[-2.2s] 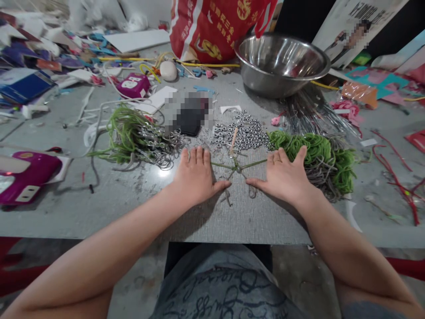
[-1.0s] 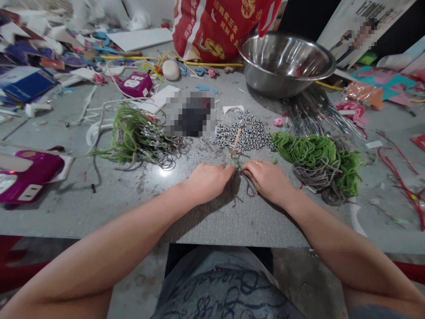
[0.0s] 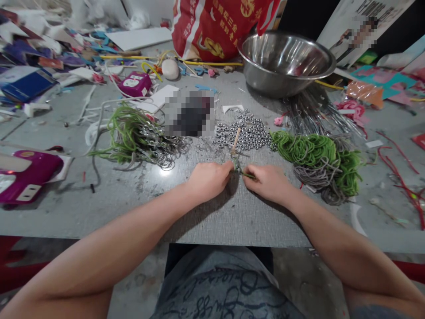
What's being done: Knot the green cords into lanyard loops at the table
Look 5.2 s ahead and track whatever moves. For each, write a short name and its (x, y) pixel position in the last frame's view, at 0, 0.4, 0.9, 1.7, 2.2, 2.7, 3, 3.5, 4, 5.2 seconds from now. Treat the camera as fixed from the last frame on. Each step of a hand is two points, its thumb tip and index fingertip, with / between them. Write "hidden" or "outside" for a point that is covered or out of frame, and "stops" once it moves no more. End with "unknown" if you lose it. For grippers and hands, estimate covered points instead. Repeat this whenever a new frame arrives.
left hand: (228, 173)/(226, 172) (226, 180)/(223, 181) (229, 174)/(226, 170) (222, 182)/(232, 169) (229, 178)/(229, 172) (227, 179)/(222, 180) (224, 185)/(219, 189) (227, 167)/(214, 175) (211, 160)/(215, 159) (225, 177)/(212, 185)
right hand: (245, 177)/(247, 181) (248, 183)/(252, 188) (243, 173)/(241, 168) (245, 177)/(238, 171) (245, 175)/(243, 172) (246, 179)/(249, 184) (249, 185)/(252, 190) (245, 170)/(257, 178) (252, 152)/(248, 151) (235, 180)/(240, 181)

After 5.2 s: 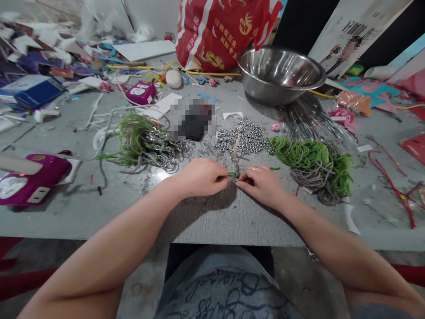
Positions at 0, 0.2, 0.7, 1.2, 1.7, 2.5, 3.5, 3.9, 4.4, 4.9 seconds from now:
left hand: (226, 179)/(214, 187) (226, 173)/(214, 180) (207, 162)/(209, 164) (202, 168)/(201, 172) (233, 163)/(229, 167) (235, 171)/(241, 160) (238, 173)/(239, 178) (239, 173)/(241, 178) (241, 176)/(241, 181) (244, 174)/(232, 184)
right hand: (236, 183)/(240, 184) (235, 182)/(241, 184) (264, 155)/(266, 163) (259, 160)/(260, 165) (239, 177)/(240, 176) (242, 175)/(242, 180) (247, 168)/(243, 169) (242, 176)/(244, 175) (245, 177)/(240, 177) (244, 176)/(240, 178)

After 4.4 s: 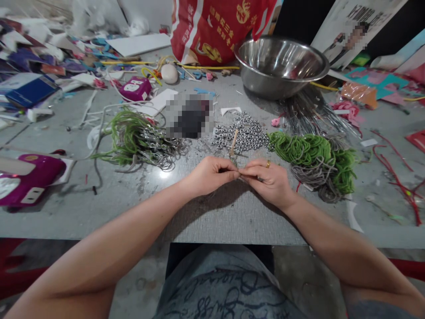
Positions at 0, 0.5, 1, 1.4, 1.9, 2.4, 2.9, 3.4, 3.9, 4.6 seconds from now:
left hand: (238, 174)/(239, 179) (241, 172)/(230, 182) (238, 171)/(236, 177) (235, 172)/(234, 175) (229, 176)/(230, 179) (226, 178)/(226, 182) (229, 177)/(228, 181) (234, 181)/(232, 178) (236, 182)/(232, 178) (231, 171)/(233, 172)
right hand: (243, 174)/(237, 175) (241, 174)/(238, 176) (241, 170)/(240, 175) (242, 172)/(242, 178) (239, 177)/(238, 180) (239, 179)/(236, 180) (238, 178)/(236, 181) (242, 178)/(242, 183) (265, 175)/(267, 179) (273, 170)/(271, 171)

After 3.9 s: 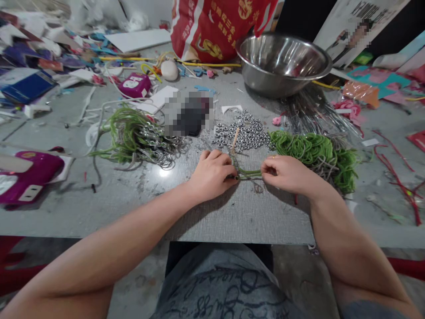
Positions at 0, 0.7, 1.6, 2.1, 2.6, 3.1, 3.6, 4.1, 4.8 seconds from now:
left hand: (236, 180)/(233, 177) (231, 170)/(234, 171) (241, 173)/(239, 175) (236, 170)/(234, 178) (241, 168)/(233, 178) (228, 179)/(231, 181) (234, 181)/(229, 179) (236, 180)/(233, 177) (230, 179)/(233, 178)
right hand: (266, 174)/(267, 178) (273, 169)/(272, 170) (252, 159)/(256, 161) (243, 173)/(232, 169) (242, 170)/(237, 175) (240, 179)/(237, 182) stops

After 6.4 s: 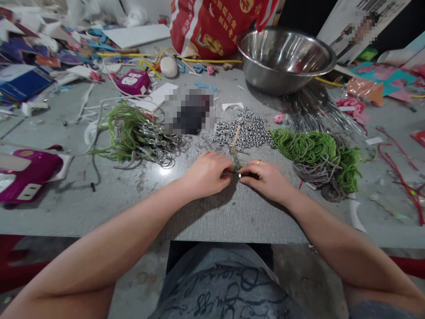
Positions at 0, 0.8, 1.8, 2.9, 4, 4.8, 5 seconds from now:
left hand: (227, 175)/(229, 175) (234, 175)/(235, 177) (231, 174)/(230, 179) (227, 174)/(229, 176) (205, 172)/(205, 177) (204, 171)/(203, 176) (200, 169)/(197, 173)
right hand: (240, 179)/(237, 176) (243, 176)/(235, 169) (240, 177)/(236, 176) (255, 169)/(250, 168) (273, 175)/(275, 180) (238, 179)/(237, 176) (242, 179)/(241, 176)

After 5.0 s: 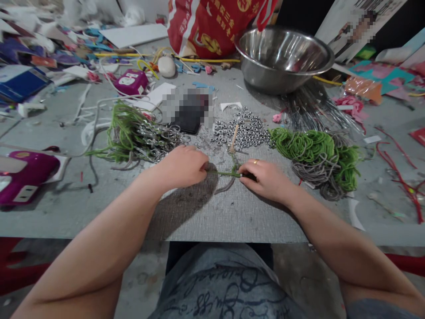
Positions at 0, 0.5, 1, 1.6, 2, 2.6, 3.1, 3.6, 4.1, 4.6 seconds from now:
left hand: (199, 169)/(196, 173) (235, 176)/(237, 172) (239, 179)/(238, 175) (234, 178)/(232, 175) (233, 178)/(231, 175) (233, 177)/(231, 176) (234, 179)/(233, 176) (234, 178)/(235, 177) (235, 174)/(234, 173) (235, 174)/(234, 173)
right hand: (241, 178)/(239, 176) (246, 174)/(242, 173) (249, 187)/(243, 188) (249, 179)/(244, 174) (256, 167)/(251, 168) (242, 180)/(243, 184) (240, 171)/(237, 173) (241, 178)/(233, 174) (240, 172)/(239, 175) (239, 180)/(242, 166)

